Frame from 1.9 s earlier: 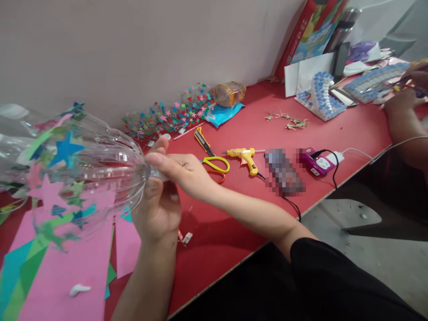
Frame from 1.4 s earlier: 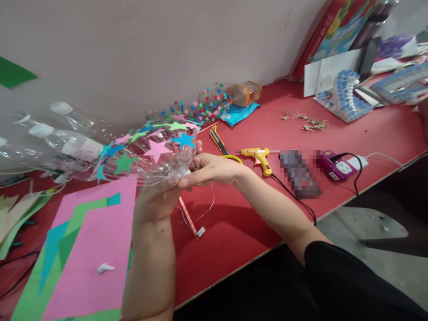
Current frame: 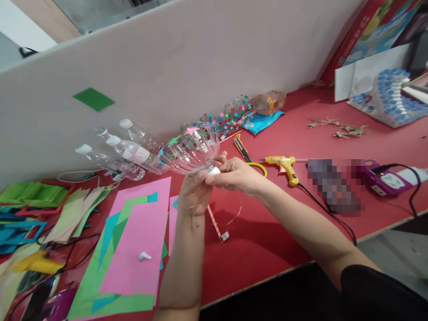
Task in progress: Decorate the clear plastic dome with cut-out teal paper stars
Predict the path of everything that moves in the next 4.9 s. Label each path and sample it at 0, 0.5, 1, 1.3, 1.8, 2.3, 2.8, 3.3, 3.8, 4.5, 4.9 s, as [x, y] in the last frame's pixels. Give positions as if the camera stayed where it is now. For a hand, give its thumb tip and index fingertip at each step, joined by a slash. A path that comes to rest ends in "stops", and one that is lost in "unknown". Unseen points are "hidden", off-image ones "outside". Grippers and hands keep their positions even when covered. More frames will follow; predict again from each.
clear plastic bottle dome with paper stars: [191, 151] [200, 162] [199, 160] [200, 158] [200, 158] [178, 156] [180, 155] [180, 154] [185, 153] [187, 154] [174, 157]
white bottle cap: [213, 172] [217, 181] [218, 178] [221, 176] [223, 170] [208, 162] [209, 162] [210, 163] [210, 163] [214, 160] [215, 161]
wire string light with white battery box: [235, 217] [237, 220] [240, 220] [243, 219] [236, 213] [227, 209] [219, 224] stops
left hand: [205, 170]/[217, 168] [214, 182]/[220, 171] [216, 178]/[223, 166] [218, 176]/[225, 164] [223, 170]/[221, 163] [206, 162]/[208, 150] [201, 157]/[211, 153] [203, 161]/[211, 153] [203, 158]/[211, 159] [206, 156]/[213, 156] [192, 157]/[201, 154]
right hand: [201, 184]/[222, 185] [206, 200]/[225, 192] [201, 194]/[221, 192] [207, 191]/[221, 191] [211, 182]/[219, 183] [210, 155]/[214, 171] [205, 170]/[208, 161] [210, 155]/[216, 167] [211, 170]/[209, 163] [210, 167]/[213, 158] [216, 166]/[212, 156]

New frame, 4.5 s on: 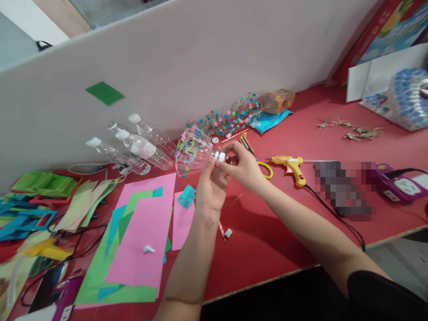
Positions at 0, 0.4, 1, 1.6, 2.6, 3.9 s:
clear plastic bottle dome with paper stars: [195, 151] [182, 153] [179, 148] [201, 145] [190, 145] [188, 145]
white bottle cap: [221, 157] [223, 158] [236, 178] stops
wire string light with white battery box: [228, 218] [228, 218] [228, 218] [237, 212] [228, 200] [230, 208]
left hand: [214, 153]/[220, 153] [199, 153]/[209, 151] [194, 150]/[205, 150] [220, 157]/[227, 154] [215, 156]/[217, 152] [211, 156]/[212, 150]
right hand: [217, 164]/[220, 155] [223, 163]/[219, 153] [229, 169]/[232, 174] [231, 169]/[232, 177] [220, 159]/[227, 158] [220, 160]/[220, 167]

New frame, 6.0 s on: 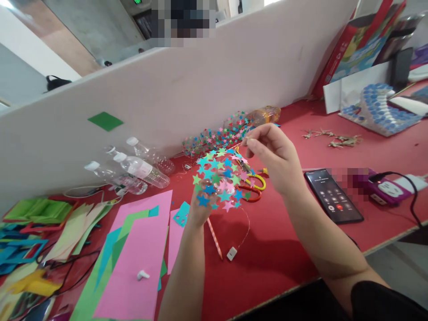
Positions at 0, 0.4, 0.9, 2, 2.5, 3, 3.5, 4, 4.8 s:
clear plastic bottle dome with paper stars: [220, 180] [227, 186] [216, 173] [223, 183] [217, 182] [225, 187] [221, 185] [213, 174] [212, 179]
wire string light with white battery box: [248, 225] [242, 228] [227, 211] [234, 200] [233, 182] [234, 175] [245, 171] [229, 163] [229, 166]
right hand: [249, 139]/[253, 143] [282, 114]/[278, 127] [243, 152]/[233, 153] [244, 158]/[250, 166] [244, 171]/[244, 178] [241, 150]/[247, 157] [254, 149]/[256, 155] [243, 169]/[245, 175] [241, 167]/[242, 175]

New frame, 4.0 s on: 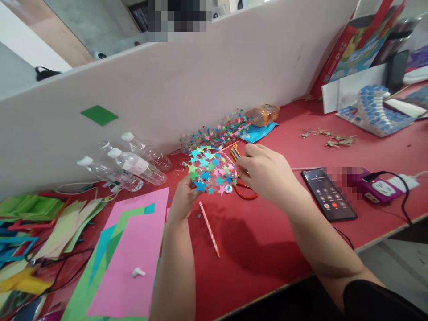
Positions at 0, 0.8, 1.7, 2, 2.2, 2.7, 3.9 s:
clear plastic bottle dome with paper stars: [211, 171] [210, 176] [217, 178] [219, 177] [218, 176] [216, 170] [184, 157]
wire string light with white battery box: [227, 160] [227, 163] [231, 166] [232, 163] [234, 162] [235, 156] [203, 178]
left hand: [212, 185]/[208, 176] [210, 189]/[205, 180] [212, 188]/[206, 177] [213, 186]/[211, 182] [219, 192]/[215, 187] [222, 189]/[223, 191] [194, 164]/[207, 170]
right hand: [242, 167]/[243, 173] [239, 164]/[241, 172] [240, 164]/[243, 171] [242, 162]/[245, 169] [243, 160]/[246, 166] [246, 146]/[247, 153] [223, 163]/[224, 166]

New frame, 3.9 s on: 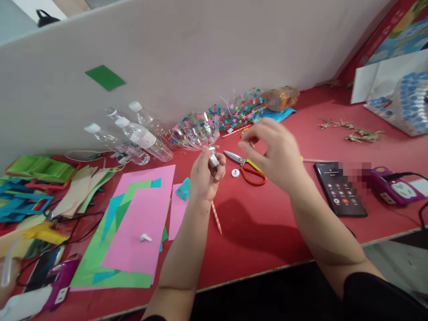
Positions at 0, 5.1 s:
clear plastic bottle dome with paper stars: [197, 132] [166, 125]
wire string light with white battery box: [215, 157] [175, 154]
black smartphone: [340, 189] [325, 136]
left hand: [207, 142]/[219, 149] [160, 143]/[183, 144]
right hand: [241, 142]/[240, 145] [322, 153]/[338, 129]

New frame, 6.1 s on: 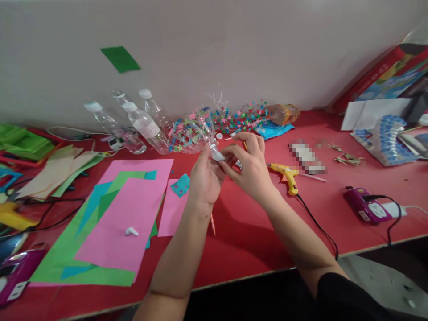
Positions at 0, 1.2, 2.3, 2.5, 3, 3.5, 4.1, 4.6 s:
clear plastic bottle dome with paper stars: [193, 132] [220, 129] [196, 124] [196, 125] [208, 127] [205, 125] [207, 129] [208, 127]
wire string light with white battery box: [217, 154] [224, 169] [213, 163] [215, 163] [220, 166] [216, 165] [209, 163] [212, 166]
left hand: [209, 142]/[222, 142] [230, 147]/[227, 160] [208, 139]/[215, 150] [209, 140]/[216, 152] [219, 143]/[223, 154] [213, 142]/[219, 155] [205, 137]/[222, 150] [206, 137]/[225, 151]
right hand: [223, 159]/[222, 155] [227, 171]/[233, 175] [232, 161]/[220, 167] [225, 165]/[217, 168] [222, 170]/[224, 175] [223, 166]/[221, 168] [220, 165]/[216, 168] [220, 165]/[213, 166]

